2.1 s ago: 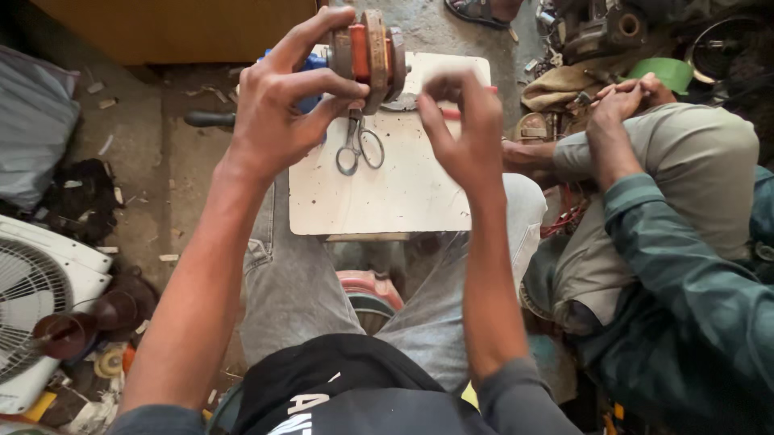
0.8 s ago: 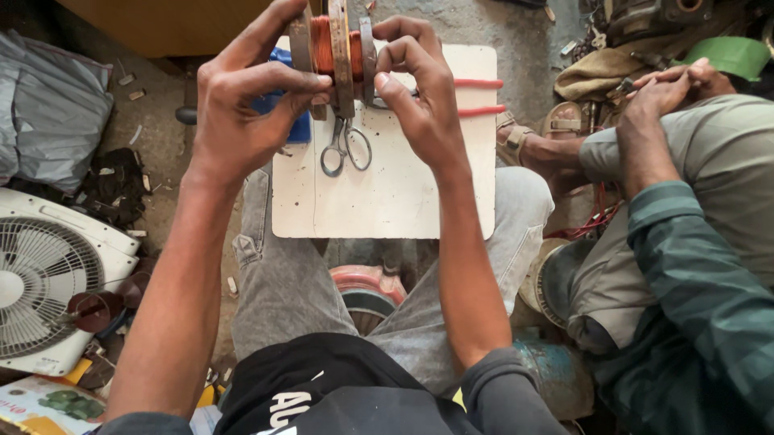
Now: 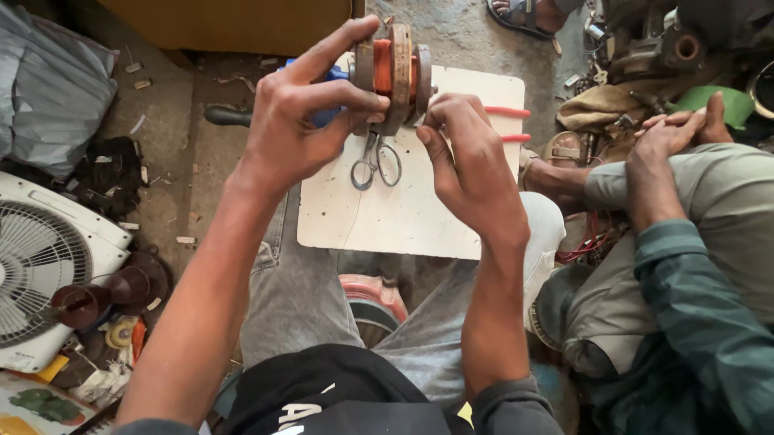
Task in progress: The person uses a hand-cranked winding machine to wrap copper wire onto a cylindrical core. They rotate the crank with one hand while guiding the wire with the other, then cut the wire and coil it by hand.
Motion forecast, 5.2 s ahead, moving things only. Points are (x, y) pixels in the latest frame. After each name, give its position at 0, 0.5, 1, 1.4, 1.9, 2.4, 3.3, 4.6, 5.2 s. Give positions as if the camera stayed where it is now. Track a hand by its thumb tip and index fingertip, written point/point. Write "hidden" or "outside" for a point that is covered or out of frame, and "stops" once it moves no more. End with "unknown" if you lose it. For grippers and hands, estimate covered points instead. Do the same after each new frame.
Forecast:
winding core with copper coils: (394, 73) (401, 70) (402, 73) (401, 81) (401, 88) (403, 89) (401, 89) (398, 79) (392, 108)
left hand: (369, 117)/(377, 104) (373, 117)/(383, 99) (376, 114)/(383, 99) (374, 112)/(381, 98) (373, 112)/(379, 105) (373, 108)/(380, 104) (373, 109)/(379, 102) (376, 112)/(384, 96) (426, 63)/(430, 50)
right hand: (423, 131)/(433, 122) (424, 121)/(439, 100) (428, 118)/(437, 102) (438, 100)/(440, 107) (437, 114)/(433, 114) (432, 121)/(449, 109) (430, 126)/(438, 120) (557, 20)/(583, 9) outside

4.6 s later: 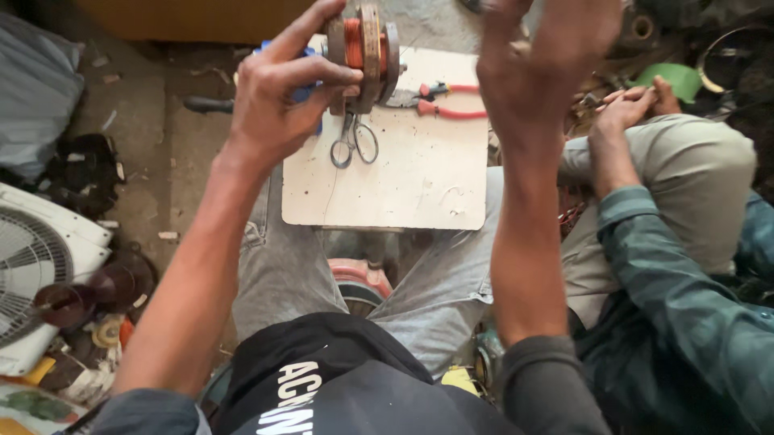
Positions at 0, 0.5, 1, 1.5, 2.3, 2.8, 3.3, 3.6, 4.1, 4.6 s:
winding core with copper coils: (365, 53) (360, 78) (354, 68) stops
thin copper wire strand: hidden hidden hidden hidden (396, 102) (388, 100) (378, 98) (372, 96) (375, 100) (375, 83)
left hand: (347, 87)/(354, 71) (390, 38)/(393, 26) (367, 29)/outside (383, 38)/(348, 8) (341, 30)/(316, 40) (359, 100)/(358, 126) (336, 147)/(340, 111) (347, 93)/(356, 85) (358, 82)/(358, 84) (369, 111)/(362, 109)
right hand: outside outside (417, 67)/(413, 75) (401, 59)/(428, 106) (421, 95)/(446, 138) (371, 0)/(413, 7) (367, 120)/(377, 120) (347, 188)/(348, 172) (397, 105)/(386, 101) (392, 13)/(376, 8)

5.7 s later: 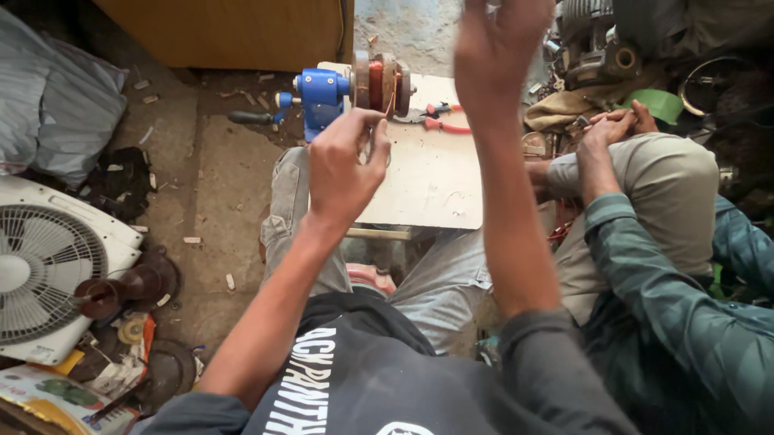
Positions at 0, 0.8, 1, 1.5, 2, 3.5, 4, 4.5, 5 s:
thin copper wire strand: (391, 106) (386, 118) (384, 121) (381, 135) (382, 127) (367, 140) (370, 137) (377, 133) (365, 137)
left hand: (385, 124)/(380, 122) (373, 72)/(360, 74) (353, 84)/(345, 84) (374, 165)/(372, 158) (369, 147)/(365, 142) (351, 163)/(348, 156) (350, 173)/(346, 169) (358, 167)/(354, 162) (356, 157)/(347, 146)
right hand: outside (399, 107)/(397, 89) (405, 111)/(404, 99) (392, 45)/(391, 40) (417, 112)/(427, 91) (390, 128)/(398, 122) (478, 66)/(476, 54) (395, 138)/(406, 120) (383, 135)/(377, 126)

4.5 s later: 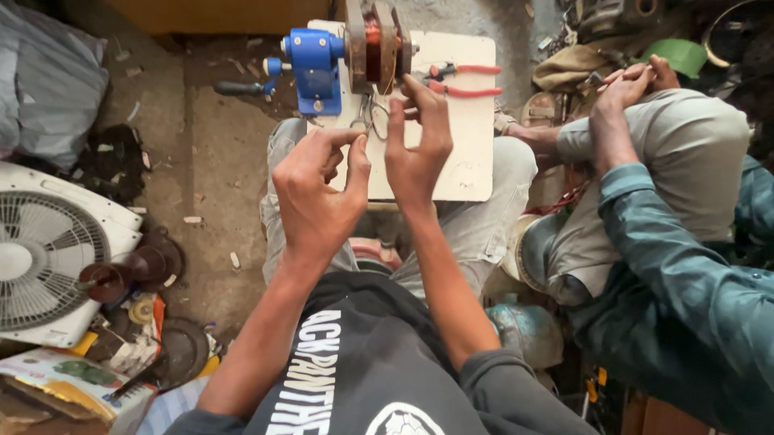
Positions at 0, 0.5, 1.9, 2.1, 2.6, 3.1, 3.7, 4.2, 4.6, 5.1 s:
metal scissors: (369, 111) (369, 111) (400, 196) (406, 211) (355, 212) (352, 210) (389, 165) (381, 157) stops
thin copper wire strand: (380, 104) (366, 109) (346, 149) (338, 152) (329, 161) (330, 166) (299, 217) (325, 263) (360, 275) (362, 254)
left hand: (360, 144)/(356, 138) (358, 133)/(347, 120) (325, 183)/(321, 174) (316, 186)/(313, 179) (306, 191)/(302, 188) (308, 192)/(305, 186) (293, 222)/(295, 216) (314, 266)/(312, 255) (359, 307)/(348, 271) (320, 347)/(365, 369)
right hand: (399, 109)/(410, 88) (386, 106)/(379, 96) (405, 245)/(413, 238) (399, 261)/(402, 244) (372, 279)/(378, 243) (367, 269)/(375, 244) (415, 201)/(426, 186) (352, 283)/(343, 257) (361, 307)/(359, 293) (364, 254)/(367, 249)

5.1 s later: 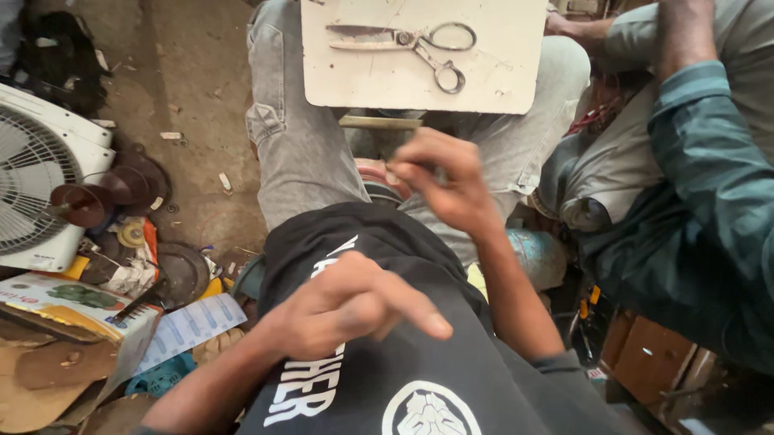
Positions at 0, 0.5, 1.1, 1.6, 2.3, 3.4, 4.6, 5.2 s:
thin copper wire strand: (387, 175) (408, 209) (370, 211) (340, 238) (330, 215) (371, 169) (402, 200) (381, 203)
left hand: (342, 291)/(393, 312) (392, 244)/(441, 213) (297, 185)/(330, 188) (140, 178)/(198, 107) (190, 180)/(287, 161) (330, 175)/(403, 143) (313, 211)/(353, 170) (292, 166)/(310, 133)
right hand: (386, 174)/(389, 168) (429, 194)/(430, 184) (417, 211)/(415, 204) (359, 238)/(360, 231) (382, 241)/(381, 232) (399, 155)/(386, 142) (434, 193)/(430, 188) (428, 218)/(430, 210)

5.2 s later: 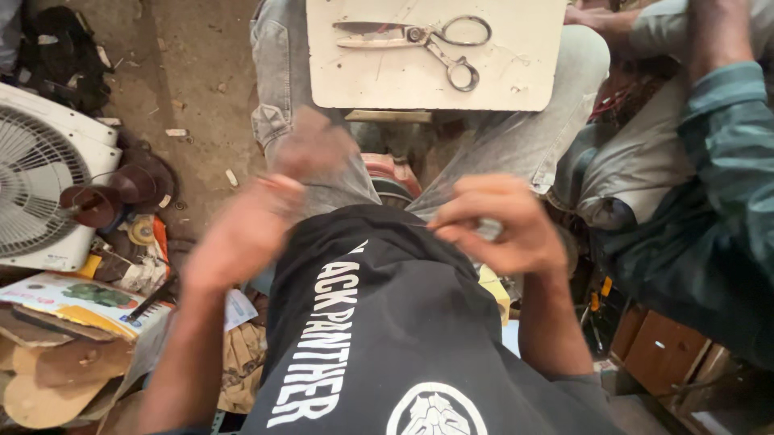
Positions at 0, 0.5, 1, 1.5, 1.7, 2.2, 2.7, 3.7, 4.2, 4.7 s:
thin copper wire strand: (393, 215) (349, 200) (396, 217) (419, 204) (398, 167) (468, 174) (400, 183) (441, 189) (505, 134) (503, 217)
left hand: (300, 182)/(318, 144) (166, 200)/(101, 91) (327, 246)/(400, 190) (346, 240)/(408, 256) (298, 191)/(366, 165) (421, 230)/(461, 236) (246, 144)/(303, 111) (386, 347)/(499, 264) (393, 269)/(492, 237) (286, 130)/(345, 29)
right hand: (442, 227)/(443, 220) (374, 200)/(376, 191) (423, 154)/(413, 147) (443, 190)/(446, 182) (411, 115)/(401, 113) (485, 167)/(496, 149) (475, 219)/(479, 208) (455, 122)/(450, 122) (558, 151)/(542, 149) (568, 260)/(545, 254)

